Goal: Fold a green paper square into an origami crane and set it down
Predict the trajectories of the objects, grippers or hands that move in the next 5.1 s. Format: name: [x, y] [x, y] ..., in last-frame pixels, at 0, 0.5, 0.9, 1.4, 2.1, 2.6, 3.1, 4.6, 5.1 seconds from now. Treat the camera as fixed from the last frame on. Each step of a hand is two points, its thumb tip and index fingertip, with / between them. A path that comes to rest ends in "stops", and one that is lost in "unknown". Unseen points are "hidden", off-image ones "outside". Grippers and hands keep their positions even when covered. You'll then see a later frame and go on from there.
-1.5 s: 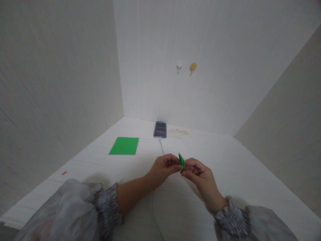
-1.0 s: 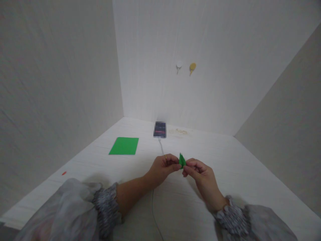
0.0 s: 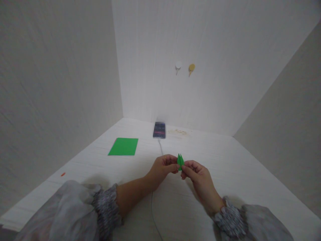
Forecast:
folded green origami paper: [180, 162] [179, 163] [178, 162] [180, 163] [180, 163] [179, 165] [181, 162] [183, 166] [183, 168]
left hand: [182, 166]/[180, 162] [183, 166]/[179, 167] [180, 165]/[176, 166] [181, 163]/[178, 167] [183, 169]/[180, 167] [182, 169]/[180, 169] [182, 170]/[177, 159] [182, 170]/[181, 168] [181, 171]/[180, 168]
right hand: [183, 166]/[183, 167] [182, 168]/[183, 169] [180, 167]/[180, 168] [181, 168]/[182, 170] [182, 168]/[183, 172] [185, 171]/[184, 170] [185, 167]/[186, 163] [186, 170]/[185, 170] [186, 173]/[185, 175]

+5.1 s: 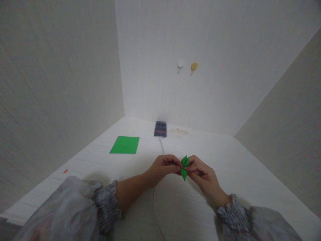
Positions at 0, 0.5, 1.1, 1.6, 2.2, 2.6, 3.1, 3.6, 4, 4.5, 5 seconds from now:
folded green origami paper: [185, 167] [183, 166] [183, 168] [183, 168] [182, 167] [181, 165] [181, 166] [181, 165] [182, 163] [182, 155] [183, 161]
left hand: [183, 170]/[182, 166] [184, 171]/[179, 166] [184, 173]/[179, 167] [183, 172]/[178, 165] [183, 167]/[176, 162] [182, 166]/[175, 161] [184, 168]/[174, 160] [183, 166]/[170, 156] [182, 163]/[172, 157] [187, 161]/[185, 160] [184, 165]/[179, 156]
right hand: [187, 172]/[186, 174] [185, 171]/[186, 170] [183, 171]/[184, 170] [183, 171]/[186, 171] [182, 169]/[183, 168] [184, 166]/[182, 165] [181, 166]/[182, 168] [183, 166]/[182, 170] [183, 166]/[186, 173] [186, 166]/[183, 165] [186, 164]/[187, 161]

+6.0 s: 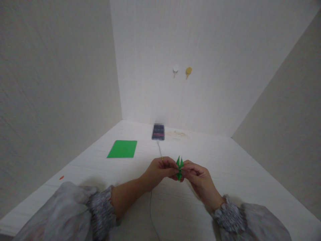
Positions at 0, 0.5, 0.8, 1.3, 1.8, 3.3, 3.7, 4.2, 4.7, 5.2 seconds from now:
left hand: [179, 171]/[177, 169] [179, 169]/[178, 170] [181, 173]/[178, 168] [180, 171]/[174, 164] [180, 170]/[172, 160] [179, 166]/[178, 173] [179, 165]/[175, 174] [178, 167]/[177, 178] [181, 167]/[182, 173] [183, 171]/[181, 175]
right hand: [183, 173]/[184, 171] [186, 173]/[183, 175] [182, 172]/[182, 168] [181, 169]/[180, 171] [180, 169]/[181, 173] [181, 168]/[181, 172] [182, 166]/[183, 164] [181, 167]/[180, 168] [183, 165]/[184, 169] [183, 166]/[187, 174]

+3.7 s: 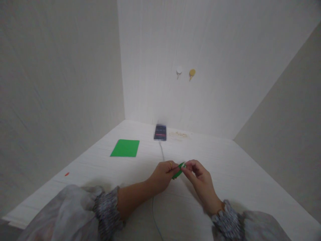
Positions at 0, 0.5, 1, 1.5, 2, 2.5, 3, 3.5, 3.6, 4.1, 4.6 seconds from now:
folded green origami paper: [179, 171] [179, 173] [182, 172] [181, 176] [181, 176] [181, 175] [178, 179] [182, 179] [182, 179] [181, 178] [180, 172]
left hand: [180, 168]/[177, 176] [180, 170]/[179, 180] [183, 170]/[184, 176] [184, 174]/[182, 178] [182, 175]/[181, 179] [181, 173]/[180, 178] [182, 176]/[179, 180] [184, 177]/[181, 181] [184, 177]/[181, 182] [184, 175]/[179, 179] [183, 172]/[179, 175]
right hand: [183, 169]/[185, 167] [183, 170]/[182, 172] [185, 168]/[186, 172] [185, 170]/[189, 177] [187, 169]/[187, 172] [188, 166]/[188, 171] [182, 173]/[184, 178] [185, 172]/[188, 178] [185, 172]/[187, 177] [183, 170]/[185, 177] [182, 169]/[183, 172]

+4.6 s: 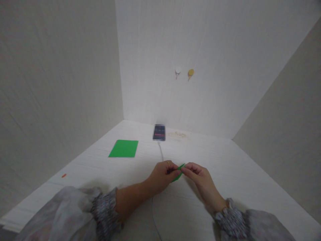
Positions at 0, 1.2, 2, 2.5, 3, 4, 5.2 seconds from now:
folded green origami paper: [179, 172] [181, 175] [178, 175] [179, 174] [180, 167] [183, 167] [178, 179]
left hand: [182, 172]/[178, 175] [184, 175]/[180, 178] [182, 173]/[177, 176] [183, 174]/[179, 177] [182, 172]/[180, 175] [179, 165]/[178, 165] [183, 174]/[181, 177]
right hand: [182, 168]/[183, 172] [187, 167]/[186, 176] [182, 170]/[184, 176] [183, 169]/[185, 175] [182, 169]/[182, 174] [184, 170]/[187, 176] [188, 171]/[186, 169]

